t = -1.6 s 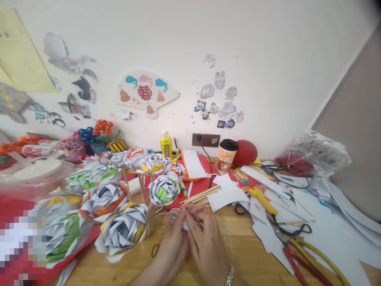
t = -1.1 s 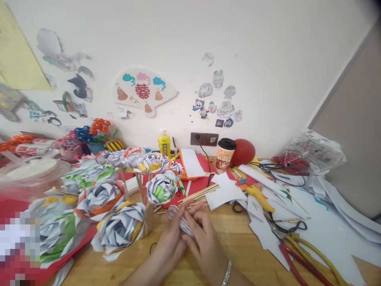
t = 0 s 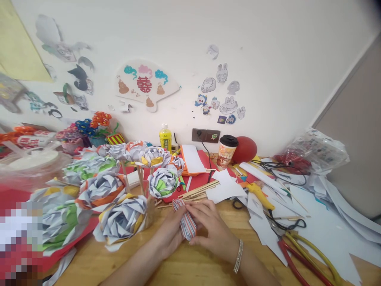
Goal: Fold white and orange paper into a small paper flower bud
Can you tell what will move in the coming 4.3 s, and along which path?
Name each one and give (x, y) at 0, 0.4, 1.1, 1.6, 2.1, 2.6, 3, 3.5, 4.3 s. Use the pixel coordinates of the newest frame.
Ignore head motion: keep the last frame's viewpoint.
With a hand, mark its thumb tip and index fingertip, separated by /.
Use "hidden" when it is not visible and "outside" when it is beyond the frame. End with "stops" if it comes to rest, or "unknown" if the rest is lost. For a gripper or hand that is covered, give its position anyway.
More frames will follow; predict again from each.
folded white and orange paper bundle: (186, 221) (192, 221) (192, 234) (195, 220) (196, 210) (198, 212) (198, 215) (200, 213) (192, 207)
left hand: (192, 205)/(196, 205) (195, 226)/(199, 225) (199, 218)/(202, 230) (200, 209)/(202, 217) (194, 210)/(200, 214) (196, 216)/(201, 209) (200, 218)/(204, 206) (200, 218)/(201, 229) (191, 211)/(193, 208)
right hand: (188, 246)/(185, 206) (187, 230)/(191, 210) (201, 222)/(202, 221) (201, 213)/(198, 192) (198, 215)/(196, 194) (203, 206)/(198, 205) (206, 206)/(202, 207) (207, 206)/(202, 206) (210, 200)/(214, 183)

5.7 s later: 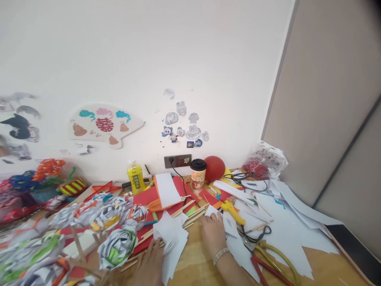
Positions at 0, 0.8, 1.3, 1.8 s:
left hand: (152, 268)/(163, 246) (152, 271)/(164, 250) (152, 269)/(163, 249) (157, 250)/(163, 242)
right hand: (208, 224)/(200, 224) (201, 203)/(203, 198) unknown

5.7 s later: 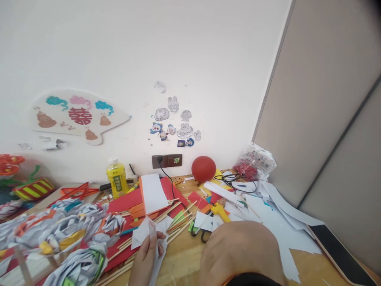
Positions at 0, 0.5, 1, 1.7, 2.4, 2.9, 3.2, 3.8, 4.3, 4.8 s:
paper coffee cup with black lid: (250, 280) (252, 280) (253, 279) (257, 278) (257, 277) (206, 204) (198, 192) (186, 176) (184, 179) (186, 179)
left hand: (157, 235)/(163, 237) (158, 235)/(163, 236) (158, 236)/(164, 237) (160, 235)/(165, 238) (160, 235)/(165, 239) (160, 235)/(165, 238) (160, 237)/(166, 239) (159, 238)/(168, 237) (160, 241)/(168, 238) (158, 244)/(165, 239)

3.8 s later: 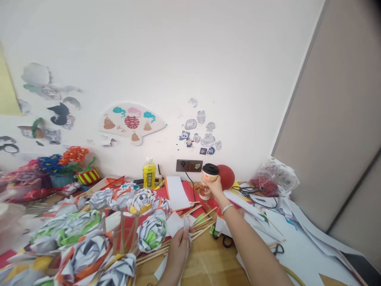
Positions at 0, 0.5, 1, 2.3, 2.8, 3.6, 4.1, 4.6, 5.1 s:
folded white and orange paper bundle: (186, 224) (187, 226) (186, 227) (209, 244) (207, 237) (202, 234) (201, 235) (200, 234) (227, 270)
thin pale string: hidden hidden (205, 277) (216, 238) (213, 231) (207, 248) (205, 244) (211, 252) (213, 245)
left hand: (190, 228)/(193, 232) (191, 230)/(194, 233) (192, 231)/(193, 231) (212, 250)/(214, 240) (208, 239)/(206, 256) (204, 237)/(202, 252) (202, 234)/(201, 250) (201, 235)/(199, 248) (224, 268)/outside
right hand: (204, 181)/(212, 174) (204, 197)/(206, 190) (188, 239)/(186, 237) (215, 236)/(215, 240) (216, 227)/(212, 231) (211, 249)/(206, 259) (207, 245)/(206, 252) (219, 251)/(222, 259) (211, 238)/(207, 236)

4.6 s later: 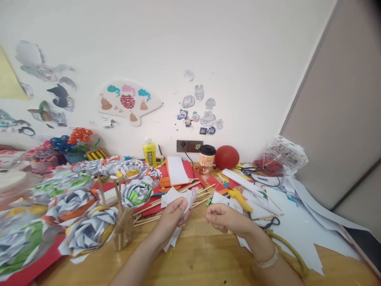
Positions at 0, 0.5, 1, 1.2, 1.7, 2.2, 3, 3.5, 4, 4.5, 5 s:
folded white and orange paper bundle: (189, 202) (212, 232) (202, 216) (195, 216) (194, 208) (209, 231) (206, 219) (202, 217) (206, 218) (209, 231) (213, 219)
thin pale string: (199, 217) (201, 211) (193, 200) (193, 204) (195, 215) (208, 228) (205, 213) (201, 227) (204, 227) (208, 232) (211, 221)
left hand: (190, 202)/(188, 214) (209, 230)/(200, 245) (200, 213)/(195, 227) (199, 209)/(198, 222) (192, 204)/(191, 217) (206, 227)/(199, 244) (207, 218)/(204, 232) (203, 213)/(200, 228) (202, 216)/(203, 232) (208, 221)/(211, 241) (210, 220)/(207, 233)
right hand: (206, 216)/(210, 223) (200, 205)/(197, 204) (193, 198)/(192, 195) (195, 202)/(193, 201) (198, 216)/(200, 216) (218, 231)/(220, 233) (205, 209)/(206, 203) (205, 232)/(202, 228) (208, 231)/(215, 219) (207, 235)/(211, 229) (211, 220)/(218, 226)

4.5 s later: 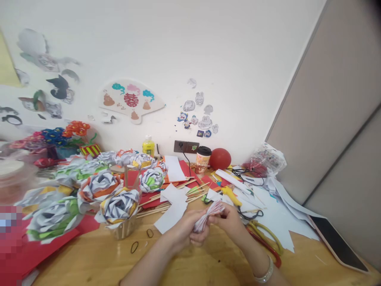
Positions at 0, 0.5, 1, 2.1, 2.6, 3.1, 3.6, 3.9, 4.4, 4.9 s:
folded white and orange paper bundle: (208, 216) (212, 206) (209, 210) (208, 205) (211, 206) (206, 206) (208, 206) (211, 212) (209, 200) (210, 207)
thin pale string: (207, 217) (210, 208) (209, 211) (206, 206) (210, 208) (206, 206) (209, 205) (210, 214) (211, 210) (211, 206)
left hand: (207, 208)/(210, 224) (210, 206)/(207, 218) (207, 213)/(205, 224) (205, 207)/(205, 217) (209, 208)/(210, 222) (203, 204)/(207, 214) (206, 207)/(207, 225) (207, 216)/(200, 236) (210, 206)/(205, 215) (210, 210)/(210, 220)
right hand: (207, 218)/(210, 215) (210, 207)/(215, 213) (212, 213)/(204, 209) (208, 207)/(207, 207) (213, 208)/(207, 211) unknown

